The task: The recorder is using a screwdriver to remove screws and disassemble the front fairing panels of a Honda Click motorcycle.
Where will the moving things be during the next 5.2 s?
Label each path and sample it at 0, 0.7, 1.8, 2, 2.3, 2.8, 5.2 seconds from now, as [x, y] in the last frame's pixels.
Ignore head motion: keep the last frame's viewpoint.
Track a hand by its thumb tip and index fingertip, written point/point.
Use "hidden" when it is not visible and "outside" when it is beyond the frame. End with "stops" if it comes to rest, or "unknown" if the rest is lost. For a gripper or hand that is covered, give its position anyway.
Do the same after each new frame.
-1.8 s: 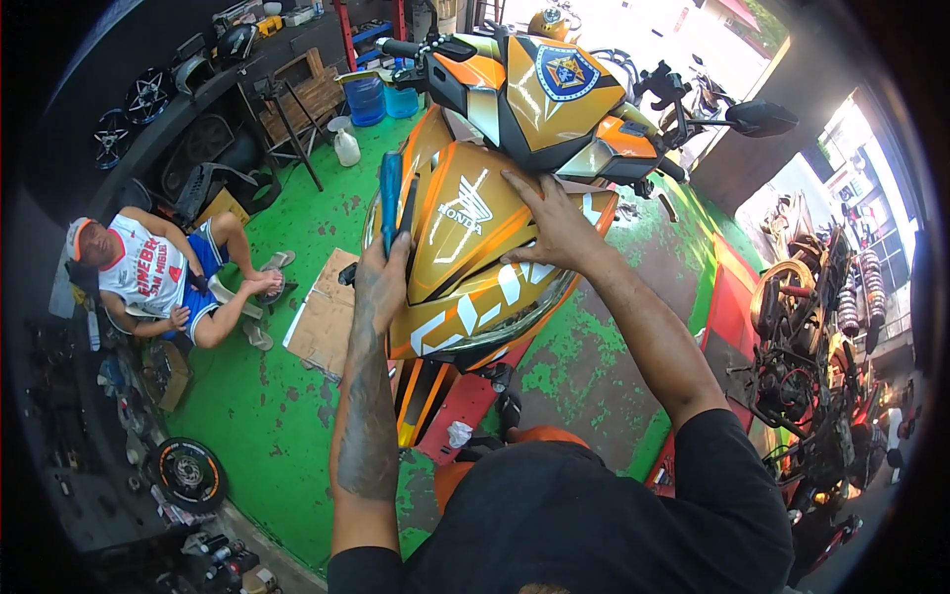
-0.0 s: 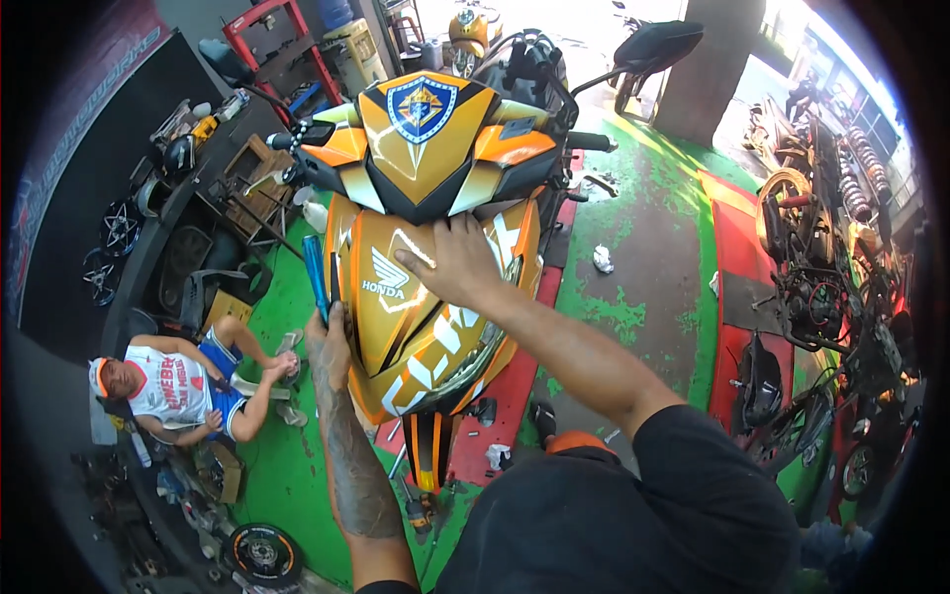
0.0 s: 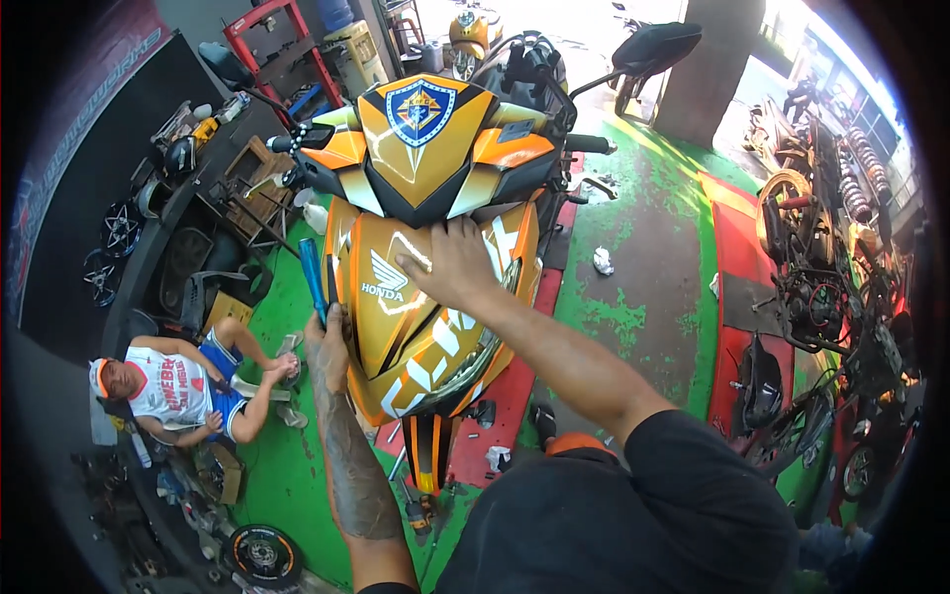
long blue-handled screwdriver: [319, 304] [314, 316] [311, 320] [321, 310] [313, 340] [397, 502] outside
left hand: [336, 306]/[343, 312] [326, 316]/[333, 320] [327, 318]/[335, 318] [333, 310]/[339, 310] [327, 337]/[327, 325] [411, 504]/[414, 504] outside
right hand: [401, 259]/[436, 219] [436, 260]/[459, 228] [423, 246]/[442, 220] [418, 237]/[439, 210] [414, 232]/[430, 225] [453, 215]/[476, 198] unknown

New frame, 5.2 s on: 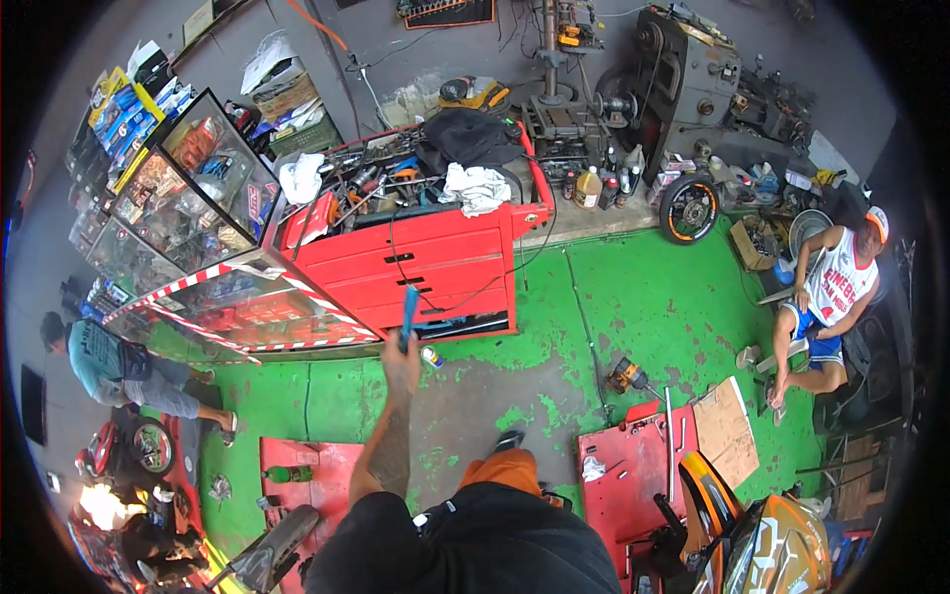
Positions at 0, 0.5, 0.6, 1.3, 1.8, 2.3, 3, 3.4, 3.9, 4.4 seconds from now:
long blue-handled screwdriver: [405, 339] hidden hidden hidden [676, 531] outside hidden hidden hidden hidden
left hand: [413, 336]/[408, 342] [425, 195]/[428, 176] [410, 186]/[408, 164] [551, 313]/[554, 291] [680, 542]/[691, 529] outside unknown

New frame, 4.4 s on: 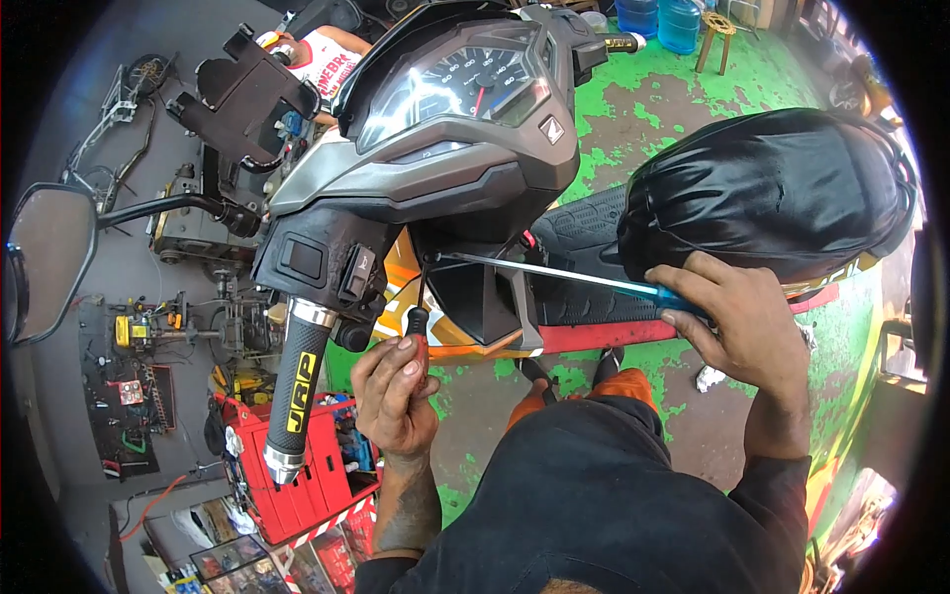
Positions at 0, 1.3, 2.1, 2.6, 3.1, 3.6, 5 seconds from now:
long blue-handled screwdriver: [594, 279] [564, 253] [547, 214] [547, 216] [547, 217] [548, 219] [541, 230]
small red-handled screwdriver: [417, 322] [426, 311] [419, 312] [423, 321] [419, 321] [413, 324] [391, 322]
left hand: [441, 370]/[419, 362] [443, 359]/[436, 339] [427, 362]/[409, 342] [436, 366]/[419, 353] [430, 362]/[419, 350] [424, 363]/[402, 353] [389, 360]/[356, 347]
right hand: [674, 320]/[666, 279] [629, 272]/[613, 235] [624, 216]/[624, 183] [624, 218]/[624, 190] [620, 220]/[622, 189] [610, 224]/[619, 189] [625, 231]/[620, 196]

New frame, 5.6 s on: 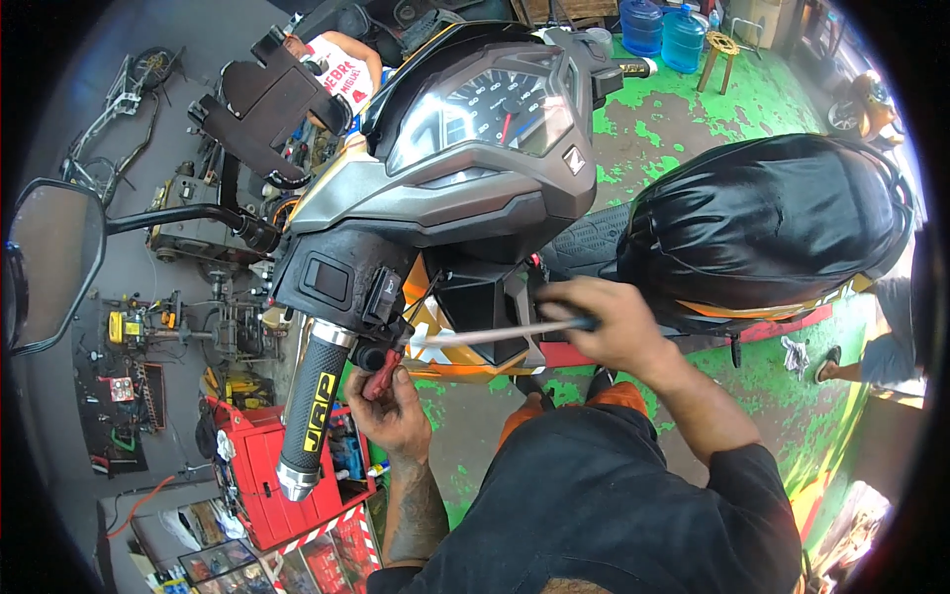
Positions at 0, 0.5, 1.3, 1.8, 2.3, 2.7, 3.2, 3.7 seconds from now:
long blue-handled screwdriver: [520, 330] [413, 324] [616, 321] [578, 327] [639, 378] [706, 341] [732, 166] [741, 182]
small red-handled screwdriver: [389, 359] [398, 360] [347, 456] [402, 478] [479, 500] outside hidden hidden
scooter handlebar with speedometer: [472, 153] [472, 153] [472, 153] [472, 153] [472, 153] [472, 153] [471, 150] [496, 183]
left hand: [399, 374]/[366, 362] [409, 376]/[378, 363] [358, 452]/[335, 441] [434, 529]/[428, 523] [530, 541]/[526, 534] outside [312, 421]/[307, 417] [579, 397]/[546, 384]
right hand: [556, 325]/[546, 291] [469, 301]/[441, 275] [592, 348]/[592, 338] [550, 330]/[553, 328] [630, 391]/[630, 381] [693, 373]/[700, 335] [738, 197]/[731, 181] [753, 244]/[747, 218]

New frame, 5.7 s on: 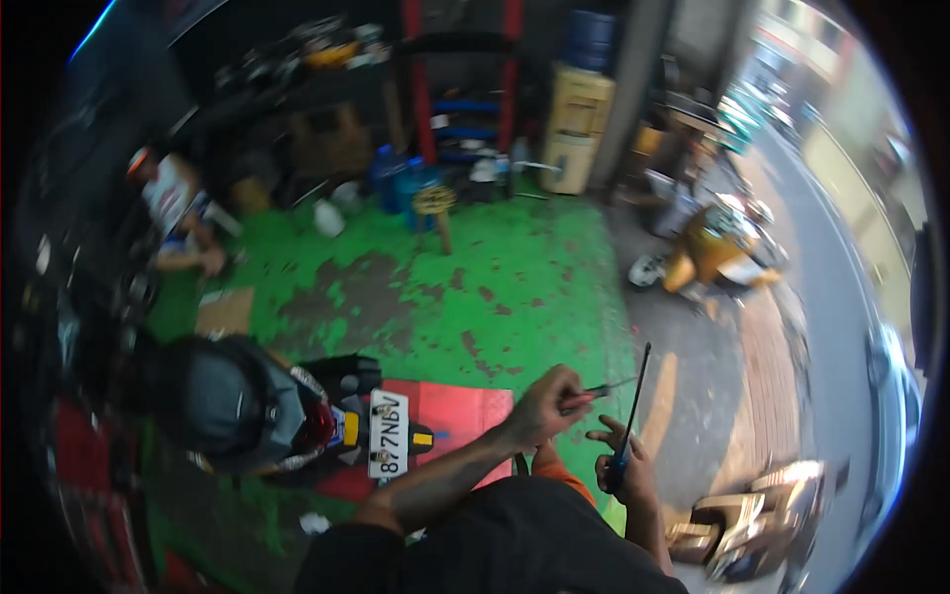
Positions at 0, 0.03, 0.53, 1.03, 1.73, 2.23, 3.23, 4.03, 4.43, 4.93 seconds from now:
long blue-handled screwdriver: [629, 428] [624, 405] [439, 228] [248, 256] [155, 333] [121, 349] [91, 340] stops
small red-handled screwdriver: [591, 394] [597, 379] [462, 223] [334, 183] [125, 250] [83, 311] [85, 323] stops
left hand: [573, 418]/[564, 405] [583, 400]/[574, 386] [474, 241]/[453, 232] [268, 253]/[269, 257] [173, 323]/[165, 333] [134, 343]/[128, 353] [103, 335]/[93, 343] stops
right hand: [617, 438]/[596, 432] [616, 413]/[593, 409] [460, 229]/[457, 233] [333, 181]/[333, 187] [131, 251]/[125, 247] [86, 314]/[80, 312] [87, 321]/[82, 326] [86, 317]/[82, 320] [87, 327]/[83, 331] [95, 315]/[90, 322]

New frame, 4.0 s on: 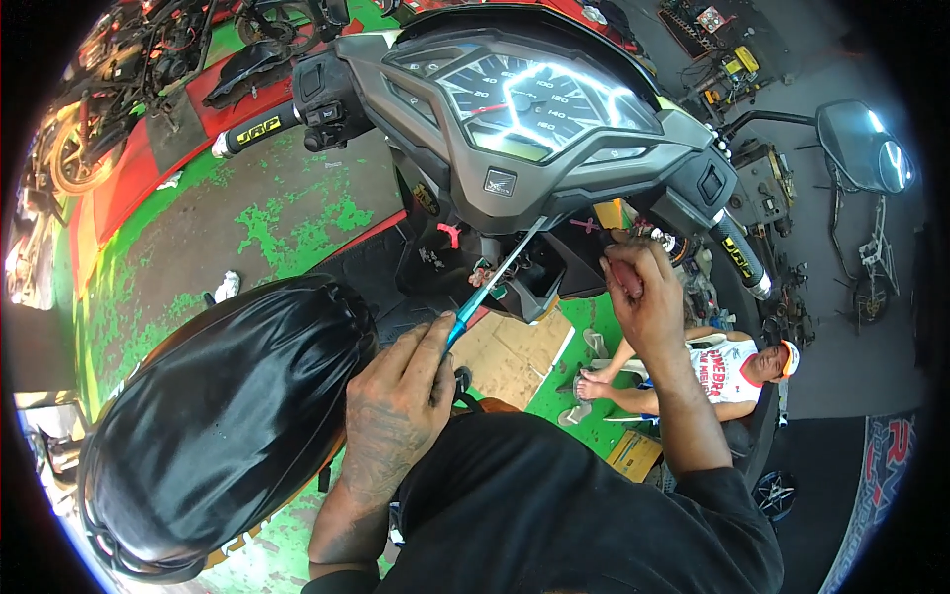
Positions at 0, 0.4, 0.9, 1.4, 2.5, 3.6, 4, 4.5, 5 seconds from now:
long blue-handled screwdriver: [475, 301] [484, 300] [489, 288] [494, 268] [505, 250] [501, 266] [503, 266] [489, 267] [484, 263]
small red-handled screwdriver: [612, 267] [570, 263] [593, 269] [568, 258] [567, 264] [574, 266] [576, 265] [623, 279] [612, 269]
left hand: [440, 363]/[446, 319] [445, 361]/[452, 315] [454, 347]/[456, 305] [454, 331]/[461, 288] [459, 303]/[477, 255] [457, 331]/[475, 280] [457, 331]/[472, 284] [463, 317]/[442, 292] [450, 307]/[436, 274]
right hand: [609, 270]/[614, 251] [573, 267]/[570, 249] [599, 296]/[591, 274] [576, 264]/[575, 242] [571, 273]/[573, 254] [577, 272]/[578, 255] [577, 279]/[579, 253] [610, 284]/[616, 264] [607, 287]/[607, 246]

